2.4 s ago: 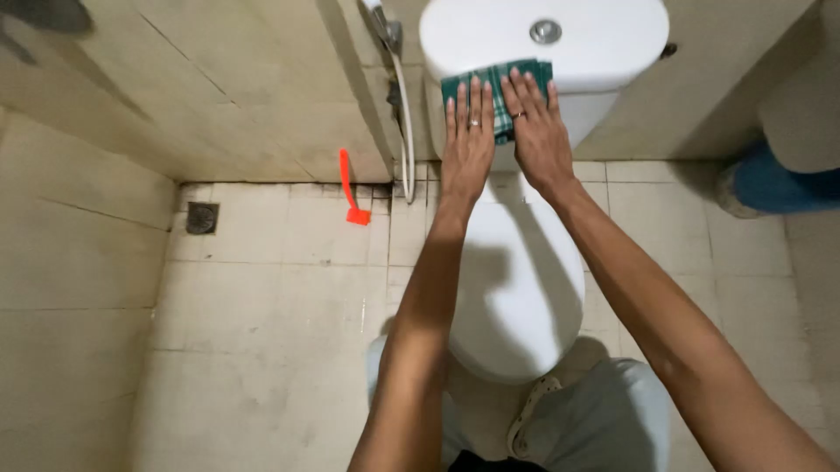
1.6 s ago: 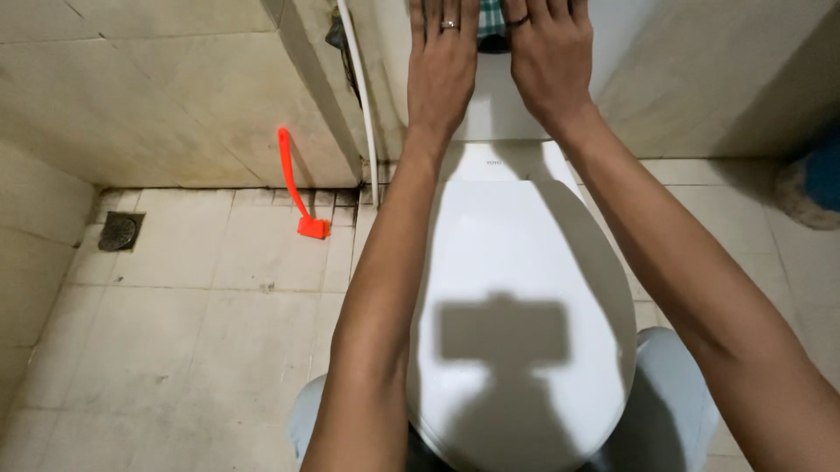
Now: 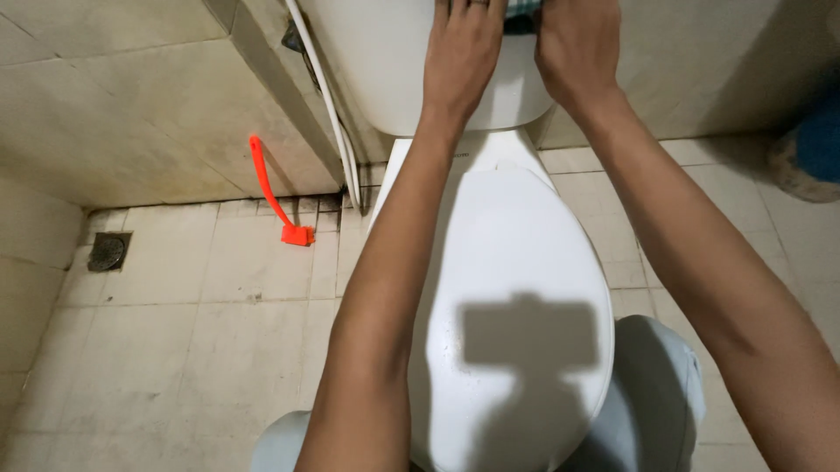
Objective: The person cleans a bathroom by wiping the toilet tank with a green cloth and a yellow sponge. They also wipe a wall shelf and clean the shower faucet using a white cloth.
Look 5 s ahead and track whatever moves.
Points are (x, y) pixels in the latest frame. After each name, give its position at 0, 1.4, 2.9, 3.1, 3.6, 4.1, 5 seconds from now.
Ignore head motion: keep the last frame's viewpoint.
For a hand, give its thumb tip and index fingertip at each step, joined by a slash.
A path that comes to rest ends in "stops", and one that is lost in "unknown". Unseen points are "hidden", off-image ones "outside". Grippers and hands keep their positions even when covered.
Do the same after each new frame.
green plaid cloth: (521, 8) outside (516, 33) outside outside outside outside
left hand: (484, 22)/outside outside (466, 73)/(502, 13) (444, 31)/outside outside (400, 31)/outside (385, 37)/outside
right hand: (560, 16)/(547, 3) outside (545, 60)/outside (534, 13)/outside outside (481, 6)/outside (465, 9)/outside

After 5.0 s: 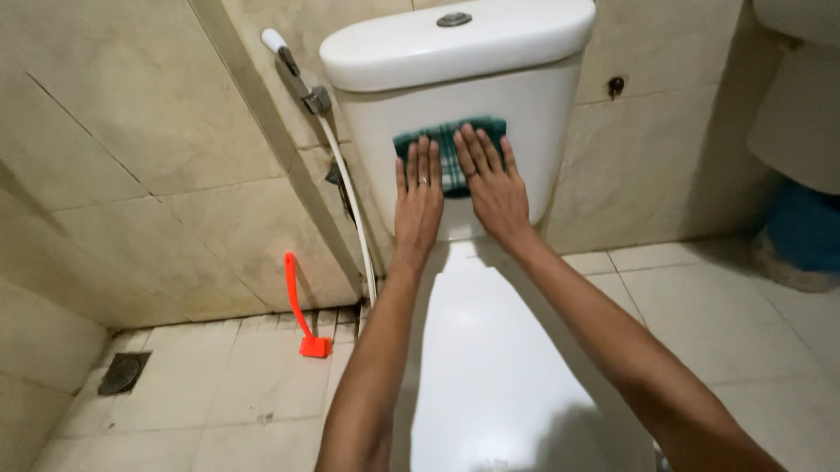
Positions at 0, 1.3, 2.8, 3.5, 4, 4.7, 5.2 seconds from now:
green plaid cloth: (450, 156) (441, 150) (425, 138) (439, 175) (433, 136) (447, 172) (448, 179)
left hand: (420, 191)/(433, 143) (413, 184)/(424, 142) (401, 180)/(409, 129) (419, 220)/(423, 168) (413, 164)/(410, 120) (428, 206)/(428, 162) (412, 209)/(425, 163)
right hand: (482, 173)/(462, 134) (474, 172)/(454, 136) (468, 157)/(435, 116) (474, 190)/(449, 154) (474, 144)/(442, 107) (482, 185)/(452, 152) (486, 186)/(454, 156)

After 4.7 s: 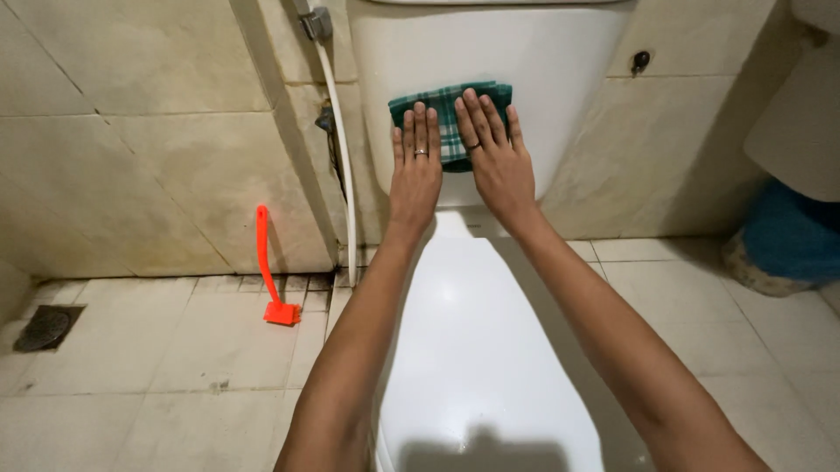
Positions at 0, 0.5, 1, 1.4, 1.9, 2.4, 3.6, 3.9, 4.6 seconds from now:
green plaid cloth: (450, 125) (451, 132) (451, 76) (453, 93) (452, 139) (447, 73) (446, 146) (443, 96) (446, 98)
left hand: (423, 163)/(431, 110) (406, 164)/(428, 110) (412, 118)/(427, 50) (411, 137)/(428, 75) (412, 179)/(432, 123) (396, 113)/(423, 49) (401, 174)/(427, 123) (396, 122)/(423, 65) unknown
right hand: (486, 142)/(460, 100) (490, 144)/(463, 104) (491, 109)/(464, 43) (490, 119)/(464, 65) (482, 155)/(464, 113) (490, 104)/(460, 45) (473, 169)/(458, 123) (484, 126)/(460, 63) (487, 127)/(465, 75)

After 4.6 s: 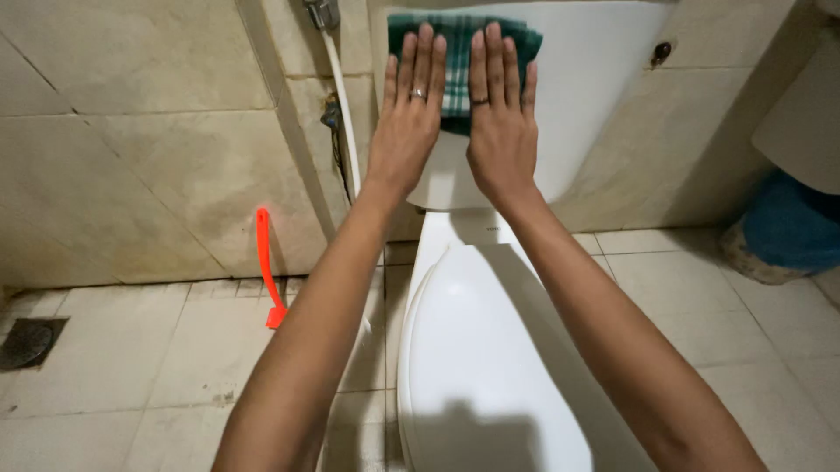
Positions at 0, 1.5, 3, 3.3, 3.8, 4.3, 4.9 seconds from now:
green plaid cloth: (459, 71) (444, 33) (438, 125) (435, 43) (431, 53) (431, 133) (427, 98)
right hand: (501, 104)/(484, 45) (488, 74)/(468, 3) (459, 157)/(455, 98) (467, 93)/(452, 10) (458, 106)/(443, 21) (446, 170)/(443, 112) (451, 125)/(447, 56)

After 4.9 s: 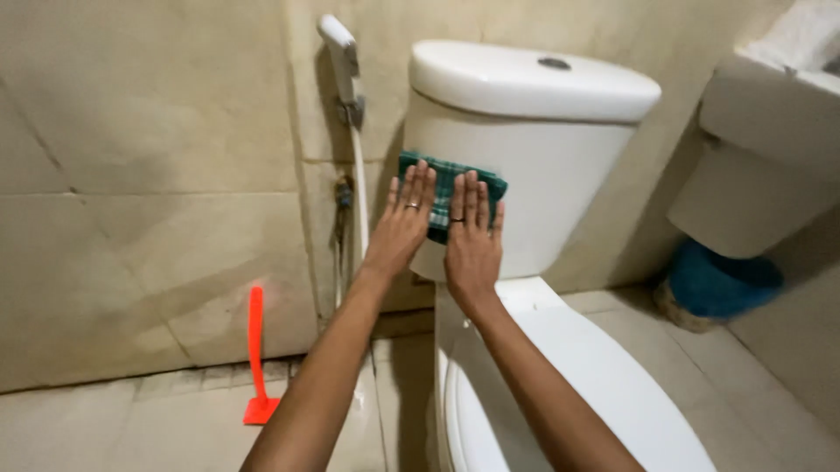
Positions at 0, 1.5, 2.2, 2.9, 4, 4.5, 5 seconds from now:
green plaid cloth: (448, 195) (445, 229) (465, 154) (456, 209) (482, 136) (481, 138) (507, 121)
left hand: (411, 203)/(436, 160) (408, 257)/(427, 209) (426, 179)/(447, 123) (417, 234)/(441, 186) (435, 159)/(476, 118) (436, 166)/(472, 110) (465, 150)/(506, 100)
right hand: (469, 217)/(471, 165) (460, 253)/(460, 212) (487, 184)/(486, 125) (477, 229)/(473, 184) (516, 172)/(505, 112) (520, 162)/(509, 104) (539, 147)/(538, 96)

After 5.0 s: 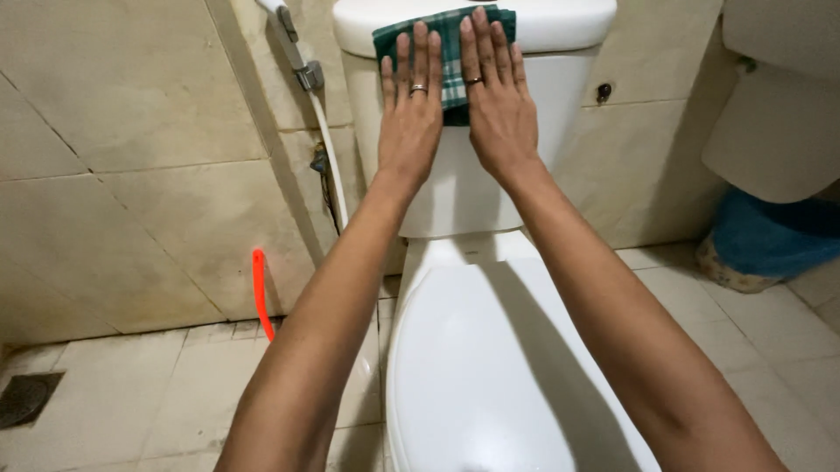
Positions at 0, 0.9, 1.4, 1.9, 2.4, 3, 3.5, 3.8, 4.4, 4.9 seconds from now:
green plaid cloth: (448, 63) (548, 61) (428, 55) (425, 60) (558, 65) (541, 68) (456, 69) (420, 70) (410, 63) (501, 62)
left hand: (416, 100)/(433, 38) (506, 89)/(540, 27) (380, 85)/(402, 31) (392, 97)/(409, 42) (523, 94)/(555, 38) (495, 94)/(532, 36) (426, 101)/(439, 36) (392, 105)/(400, 40) (391, 97)/(394, 35) (472, 100)/(489, 34)
right hand: (495, 89)/(470, 29) (568, 99)/(576, 28) (454, 80)/(448, 25) (470, 85)/(456, 28) (588, 104)/(590, 31) (564, 105)/(573, 35) (483, 97)/(481, 27) (448, 96)/(440, 26) (440, 88)/(430, 21) (529, 92)/(529, 21)

